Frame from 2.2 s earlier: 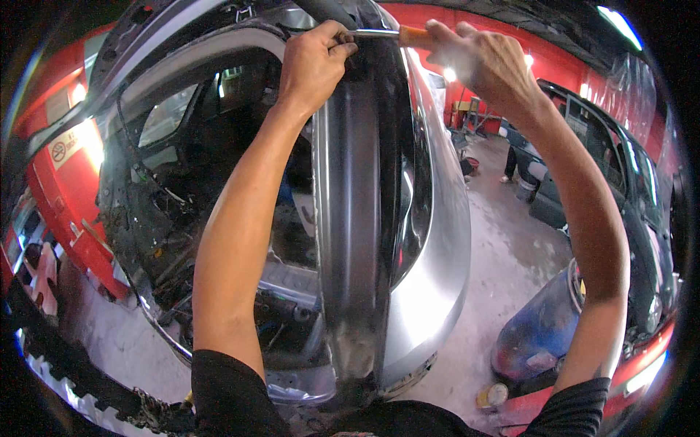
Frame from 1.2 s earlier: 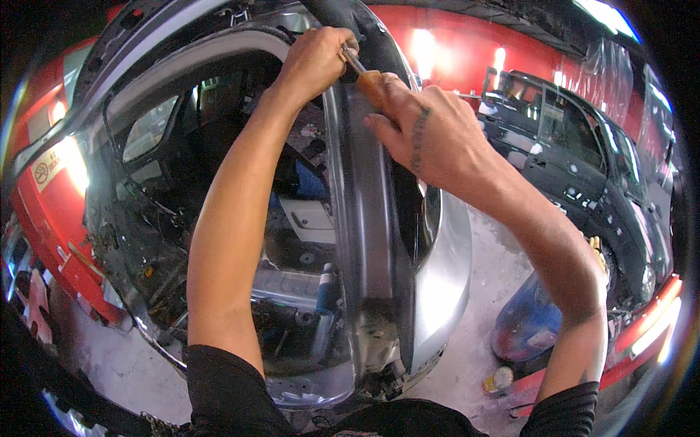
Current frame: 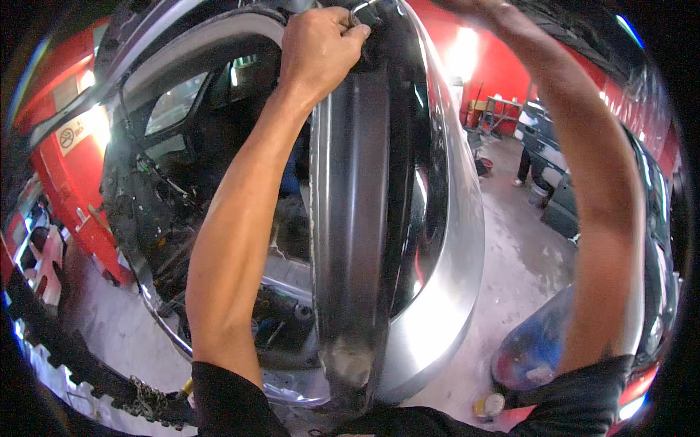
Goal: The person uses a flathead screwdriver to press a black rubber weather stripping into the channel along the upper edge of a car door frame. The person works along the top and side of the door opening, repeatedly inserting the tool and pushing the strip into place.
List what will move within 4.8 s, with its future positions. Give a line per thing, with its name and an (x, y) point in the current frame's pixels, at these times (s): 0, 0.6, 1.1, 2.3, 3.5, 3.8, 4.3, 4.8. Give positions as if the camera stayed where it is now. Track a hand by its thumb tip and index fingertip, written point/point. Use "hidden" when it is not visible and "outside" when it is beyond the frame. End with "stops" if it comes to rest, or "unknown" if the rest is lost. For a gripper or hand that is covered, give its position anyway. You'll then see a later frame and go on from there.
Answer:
orange-handled screwdriver: hidden (427, 19) (411, 55) (381, 52) (416, 29) (408, 44) (377, 59) (410, 37)
small metal L-shaped key: (353, 15) (352, 18) (353, 22) (361, 22) (355, 19) (357, 23) (364, 25) (357, 18)
right hand: outside (453, 32)/(453, 11) (432, 90)/(444, 65) (398, 95)/(392, 58) (444, 45)/(432, 20) (438, 67)/(421, 36) (387, 106)/(399, 62) (435, 77)/(412, 39)

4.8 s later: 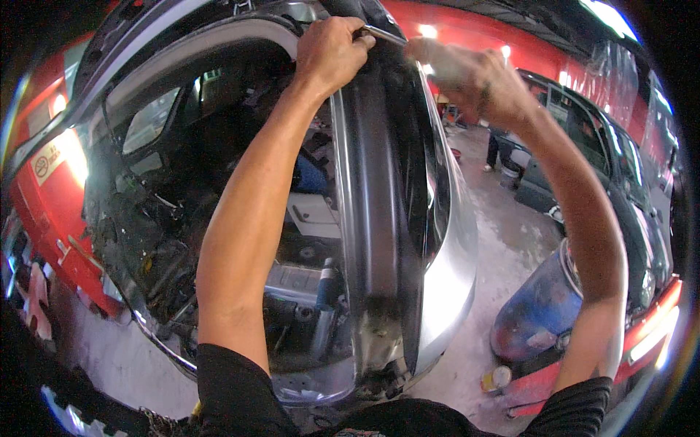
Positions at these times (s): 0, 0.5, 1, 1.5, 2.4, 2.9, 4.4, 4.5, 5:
orange-handled screwdriver: (413, 47) (392, 2) (420, 35) (388, 70) (380, 0) (420, 33) (388, 1) (391, 1) (421, 44)
right hand: (433, 80)/(416, 49) outside (443, 51)/(444, 33) (396, 106)/(404, 74) (392, 1)/outside (444, 49)/(446, 33) (401, 0)/outside (400, 1)/outside (442, 67)/(436, 45)

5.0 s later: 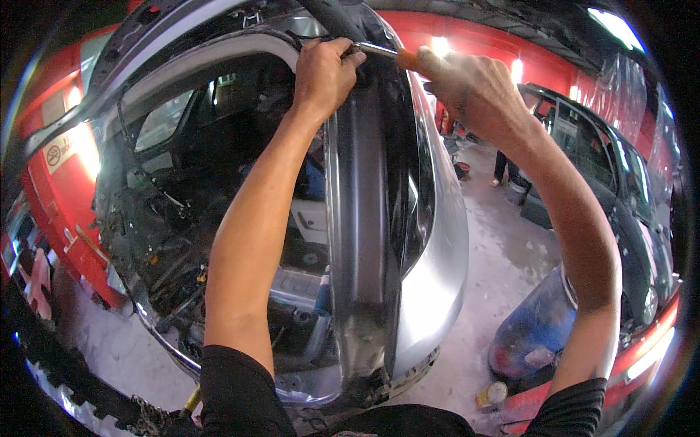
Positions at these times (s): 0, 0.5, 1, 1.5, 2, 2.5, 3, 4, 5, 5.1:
orange-handled screwdriver: (407, 59) (374, 89) (422, 40) (405, 30) (400, 82) (392, 98) (391, 93) (383, 71) (399, 67) (394, 72)
right hand: (427, 81)/(421, 60) (381, 125)/(384, 97) (438, 45)/(421, 28) (427, 41)/(406, 16) (412, 112)/(412, 89) (404, 123)/(401, 106) (406, 118)/(400, 99) (397, 100)/(391, 86) (420, 86)/(410, 70) (413, 96)/(404, 76)

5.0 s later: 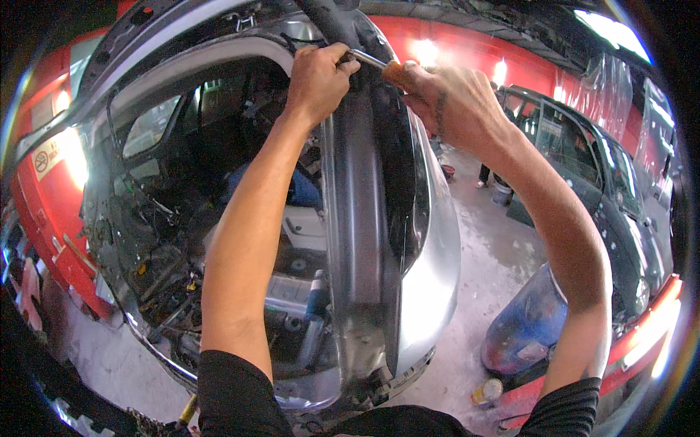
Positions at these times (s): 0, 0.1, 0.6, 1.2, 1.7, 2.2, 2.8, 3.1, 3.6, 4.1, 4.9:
orange-handled screwdriver: (394, 72) (389, 77) (361, 95) (383, 27) (399, 59) (381, 88) (387, 59) (366, 24) (392, 67) (366, 103) (388, 42)
right hand: (414, 91)/(404, 75) (407, 101)/(398, 81) (359, 120)/(368, 87) (391, 28)/(365, 17) (416, 75)/(404, 62) (387, 112)/(384, 96) (414, 74)/(387, 57) (377, 31)/(357, 19) (411, 82)/(394, 62) (357, 112)/(369, 99) (404, 44)/(380, 28)

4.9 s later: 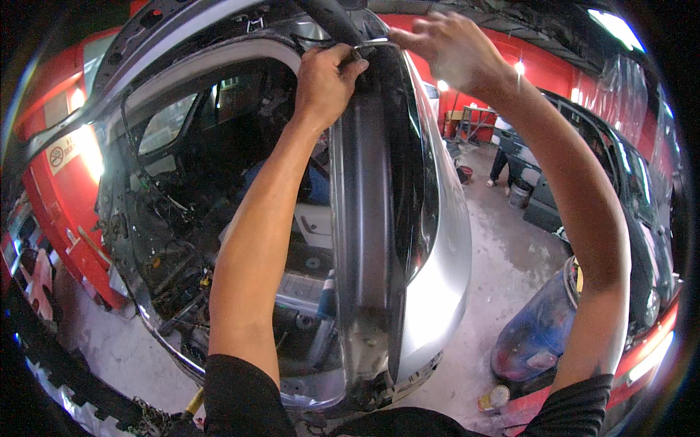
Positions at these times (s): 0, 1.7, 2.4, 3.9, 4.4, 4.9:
orange-handled screwdriver: (398, 43) (401, 81) (395, 48) (398, 40) (420, 57) (427, 86)
small metal L-shaped key: (357, 48) (357, 63) (354, 51) (354, 54) (358, 51) (360, 57)
left hand: (365, 62)/(357, 56) (362, 74)/(354, 72) (362, 64)/(354, 59) (362, 65)/(356, 59) (361, 64)/(355, 55) (363, 65)/(359, 59)
right hand: (414, 44)/(389, 29) (399, 92)/(391, 77) (411, 55)/(394, 41) (420, 43)/(391, 27) (437, 68)/(409, 52) (432, 104)/(429, 96)

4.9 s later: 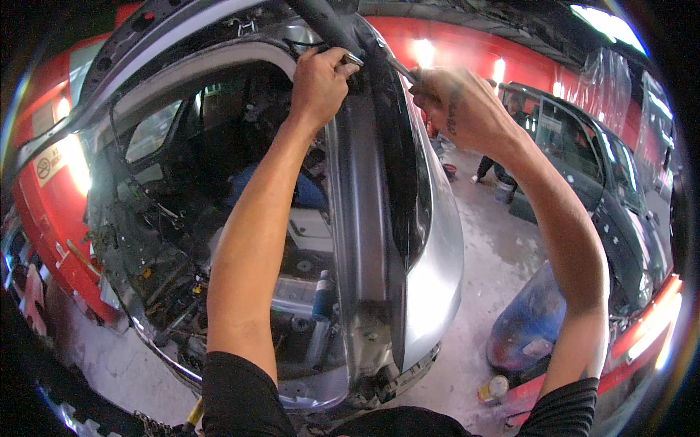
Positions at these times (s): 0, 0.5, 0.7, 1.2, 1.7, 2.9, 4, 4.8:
orange-handled screwdriver: (419, 85) (400, 127) (388, 124) (368, 112) (367, 30) (387, 105) (375, 39) (376, 45)
right hand: (424, 103)/(420, 95) (385, 115)/(385, 103) (375, 114)/(377, 104) (356, 92)/(357, 90) (384, 36)/(365, 28) (380, 103)/(390, 97) (377, 40)/(370, 30) (346, 55)/(367, 53)

